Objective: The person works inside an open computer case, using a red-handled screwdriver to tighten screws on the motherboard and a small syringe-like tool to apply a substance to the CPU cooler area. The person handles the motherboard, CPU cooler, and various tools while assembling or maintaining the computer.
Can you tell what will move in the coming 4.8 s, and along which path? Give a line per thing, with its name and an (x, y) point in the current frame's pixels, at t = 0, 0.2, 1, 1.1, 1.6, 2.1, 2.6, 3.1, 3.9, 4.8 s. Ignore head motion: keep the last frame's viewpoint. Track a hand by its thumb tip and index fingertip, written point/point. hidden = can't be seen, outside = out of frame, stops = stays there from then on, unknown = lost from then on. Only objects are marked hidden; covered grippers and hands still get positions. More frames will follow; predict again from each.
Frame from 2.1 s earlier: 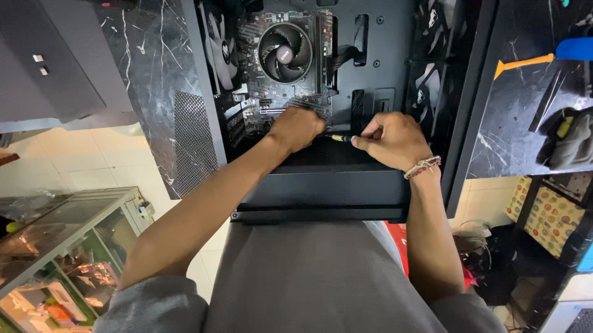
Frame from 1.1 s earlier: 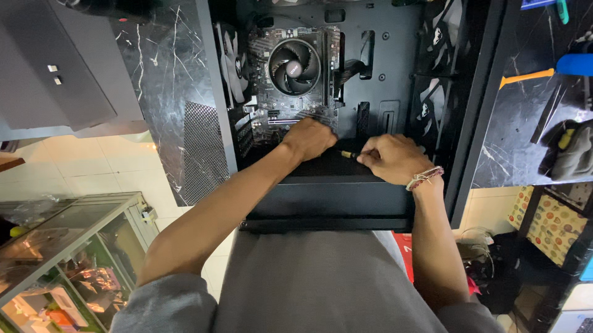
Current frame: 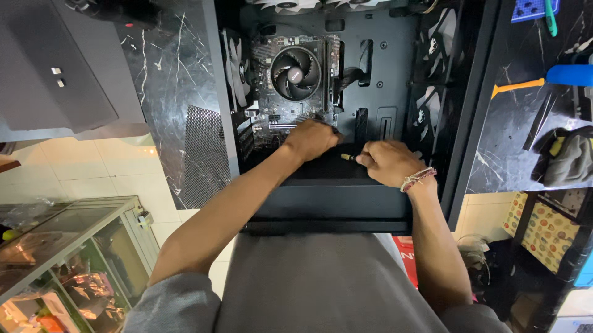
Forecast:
black and silver precision screwdriver with yellowish collar: (357, 159) (360, 139) (363, 133) (367, 134) (358, 172) (401, 223) (496, 283) outside (560, 321) (541, 302)
tiny dark screw: hidden hidden hidden hidden (332, 163) (381, 204) (475, 261) (547, 319) (554, 328) (554, 328)
left hand: (327, 144)/(325, 145) (321, 143)/(337, 124) (324, 103)/(349, 105) (323, 102)/(352, 104) (336, 127)/(381, 135) (399, 178)/(437, 189) (471, 256)/(476, 247) (542, 317)/(550, 310) outside outside
right hand: (361, 155)/(365, 164) (370, 142)/(372, 152) (376, 141)/(364, 146) (376, 148)/(363, 147) (354, 185)/(343, 179) (384, 211)/(389, 211) (477, 276)/(484, 270) (548, 328)/(550, 318) (546, 316)/(533, 309) (529, 297)/(517, 290)

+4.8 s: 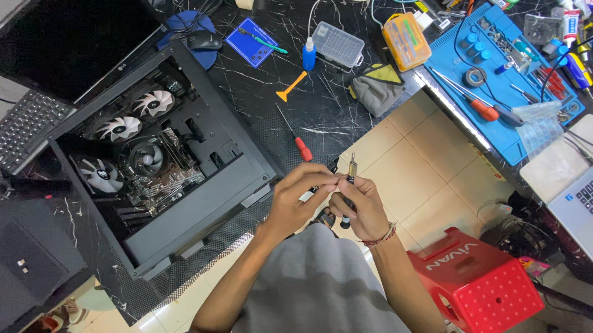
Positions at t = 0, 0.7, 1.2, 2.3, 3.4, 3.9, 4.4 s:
black and silver precision screwdriver with yellowish collar: (350, 179) (360, 177) (348, 177) (350, 142) (368, 106) (352, 111) (345, 95)
tiny dark screw: (337, 182) (338, 182) (324, 182) (326, 146) (352, 111) (335, 113) (330, 99)
left hand: (333, 181)/(339, 178) (337, 181)/(340, 173) (323, 181)/(325, 171) (323, 142)/(327, 135) (354, 103)/(354, 95) (333, 105)/(335, 94) (328, 91)/(331, 80)
right hand: (339, 181)/(329, 182) (347, 183)/(339, 183) (332, 183)/(325, 180) (332, 150)/(328, 147) (354, 118)/(348, 116) (338, 124)/(335, 122) (333, 108)/(333, 106)

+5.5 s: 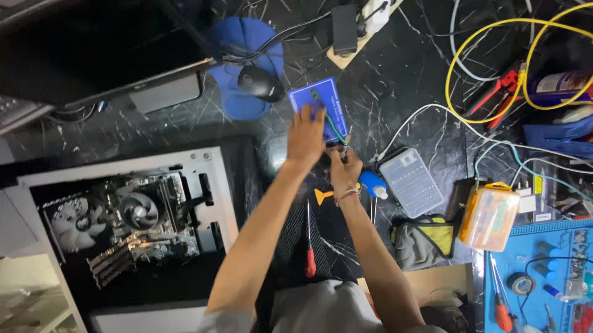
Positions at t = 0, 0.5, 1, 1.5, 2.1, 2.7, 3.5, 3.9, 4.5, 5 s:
black and silver precision screwdriver with yellowish collar: (345, 151) (352, 141) (340, 153) (339, 206) (373, 234) (378, 260) (389, 266) (386, 264) (373, 250) (378, 226)
small blue magnetic screw mat: (319, 113) (324, 114) (316, 144) (314, 205) (354, 240) (362, 240) (367, 242) (361, 239) (337, 236) (335, 233)
metal tweezers: (373, 209) (373, 209) (373, 209) (373, 209) (373, 209) (373, 209) (373, 209) (373, 209) (373, 209) (363, 226)
left hand: (322, 142)/(323, 111) (335, 106)/(342, 79) (309, 120)/(308, 117) (317, 175)/(320, 167) (352, 266)/(356, 248) (356, 251)/(362, 245) (362, 249)/(368, 250) (355, 248)/(357, 245) (336, 243)/(338, 239) (336, 239)/(334, 237)
right hand: (335, 152)/(332, 154) (344, 136)/(344, 139) (334, 151)/(335, 151) (330, 210)/(329, 211) (364, 238)/(365, 243) (371, 260)/(374, 260) (381, 265)/(385, 262) (378, 261)/(378, 262) (361, 249)/(363, 247) (373, 226)/(378, 224)

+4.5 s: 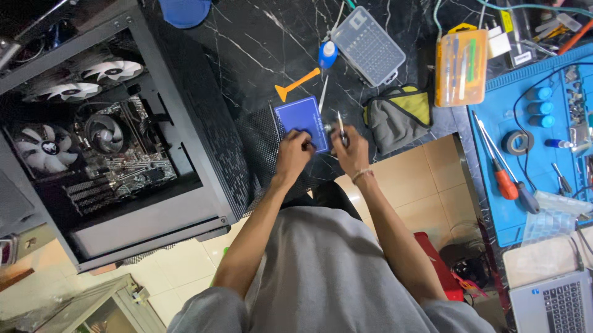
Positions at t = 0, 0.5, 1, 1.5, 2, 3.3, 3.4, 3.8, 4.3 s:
black and silver precision screwdriver with yellowish collar: (344, 135) (348, 118) (354, 119) (365, 124) (334, 147) (293, 126) (292, 123) (298, 72) (305, 28)
small blue magnetic screw mat: (302, 125) (302, 129) (302, 125) (302, 125) (308, 127) (320, 132) stops
green-handled brush: (350, 4) (350, 4) (350, 4) (350, 4) (350, 4) (350, 4) (350, 4) (350, 4) outside
metal tweezers: (323, 93) (332, 119) (344, 134) (350, 119) stops
left hand: (309, 145)/(310, 140) (311, 145)/(309, 143) (336, 128)/(338, 122) (337, 113)/(341, 91) (327, 153)/(319, 127) (299, 131)/(298, 122) (297, 128)/(294, 117) (303, 67)/(305, 68) (307, 27)/(314, 26)
right hand: (331, 137)/(334, 136) (344, 119)/(347, 115) (351, 124)/(354, 117) (357, 123)/(361, 120) (327, 149)/(332, 146) (332, 105)/(326, 105) (351, 77)/(342, 81) (358, 38)/(350, 43) (332, 16)/outside

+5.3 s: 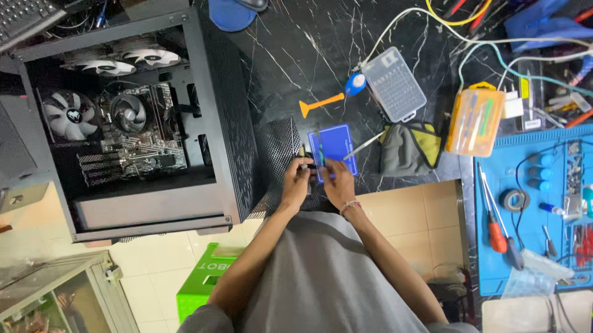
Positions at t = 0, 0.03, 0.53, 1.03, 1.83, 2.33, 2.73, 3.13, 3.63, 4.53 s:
black and silver precision screwdriver with yellowish collar: (303, 162) (301, 161) (311, 176) (211, 204) (165, 181) (164, 177) (156, 132) (192, 137) (199, 142) (192, 141)
green-handled brush: (319, 154) (318, 151) (306, 145) (306, 145) hidden hidden hidden hidden hidden hidden
left hand: (307, 166)/(311, 160) (307, 169)/(312, 161) (315, 184)/(313, 165) (190, 212)/(178, 195) (32, 172)/(48, 193) (33, 172)/(45, 193) (32, 170)/(45, 189) (65, 157)/(76, 165) (193, 112)/(179, 78) (194, 110)/(182, 77)
right hand: (323, 167)/(324, 160) (320, 167)/(322, 158) (321, 186)/(318, 171) (237, 206)/(232, 205) (162, 187)/(164, 197) (156, 183)/(162, 200) (154, 145)/(160, 159) (185, 150)/(191, 157) (198, 153)/(198, 162) (194, 162)/(190, 167)

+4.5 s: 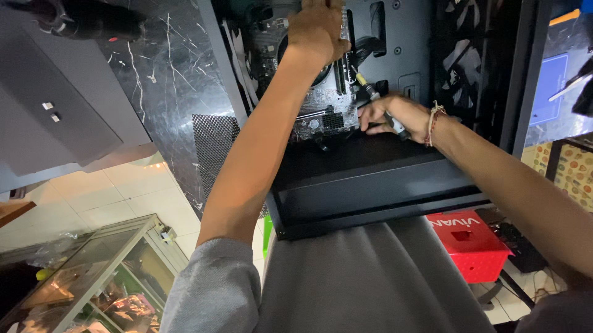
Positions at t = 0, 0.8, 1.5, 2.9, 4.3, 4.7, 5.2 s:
black and silver precision screwdriver with yellowish collar: (369, 90) (368, 86) (387, 83) outside outside (332, 3) (332, 7)
left hand: (348, 43)/outside (347, 43)/outside (314, 35)/(319, 1) (371, 106)/(364, 107) (349, 108)/(352, 104) (351, 101)/(355, 97) (352, 101)/(357, 97)
right hand: (375, 119)/(364, 125) (372, 110)/(366, 118) (390, 105)/(385, 116) outside outside (324, 5)/(358, 2) (327, 10)/(359, 14)

